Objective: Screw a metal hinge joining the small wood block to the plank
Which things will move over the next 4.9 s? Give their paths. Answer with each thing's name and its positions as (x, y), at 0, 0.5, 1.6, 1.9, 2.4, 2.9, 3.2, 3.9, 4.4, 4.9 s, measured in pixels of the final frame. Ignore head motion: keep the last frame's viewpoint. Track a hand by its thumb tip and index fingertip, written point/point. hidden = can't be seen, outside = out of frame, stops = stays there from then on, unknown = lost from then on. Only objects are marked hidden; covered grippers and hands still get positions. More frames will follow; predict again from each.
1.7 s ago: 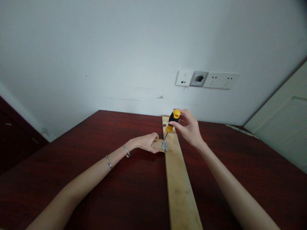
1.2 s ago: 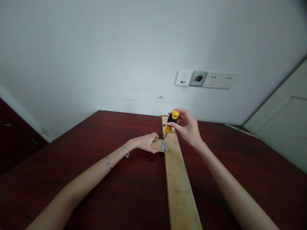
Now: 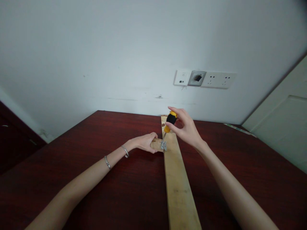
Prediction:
yellow and black screwdriver: (169, 125) (169, 124) (174, 121) (173, 124) (172, 126) stops
right hand: (168, 123)/(167, 108) (168, 122)/(169, 108) (171, 120)/(176, 106) (171, 123)/(174, 106) (169, 124)/(172, 107) (169, 124)/(171, 107) (171, 122)/(173, 104) (171, 122)/(170, 107) (168, 124)/(169, 111) (170, 122)/(169, 108)

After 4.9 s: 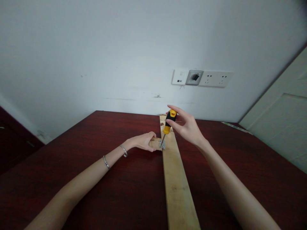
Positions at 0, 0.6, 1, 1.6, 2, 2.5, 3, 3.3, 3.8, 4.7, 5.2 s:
right hand: (167, 121)/(167, 107) (171, 122)/(165, 109) (165, 124)/(165, 107) (170, 124)/(164, 111) (164, 124)/(163, 109) (169, 124)/(164, 110) (163, 125)/(163, 114) (169, 124)/(163, 111) (168, 124)/(165, 110) (164, 126)/(166, 114) (170, 124)/(165, 111)

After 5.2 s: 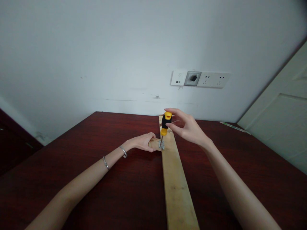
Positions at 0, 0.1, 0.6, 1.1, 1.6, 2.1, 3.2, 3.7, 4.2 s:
yellow and black screwdriver: (165, 127) (165, 127) (166, 127) (166, 127) (166, 127) (165, 128) (166, 128) (170, 126) (178, 121)
right hand: (168, 125)/(164, 112) (167, 125)/(164, 111) (164, 126)/(165, 114) (164, 126)/(166, 113) (165, 125)/(166, 112) (162, 126)/(163, 114) (163, 125)/(163, 113) (165, 122)/(169, 112) (175, 115)/(182, 103)

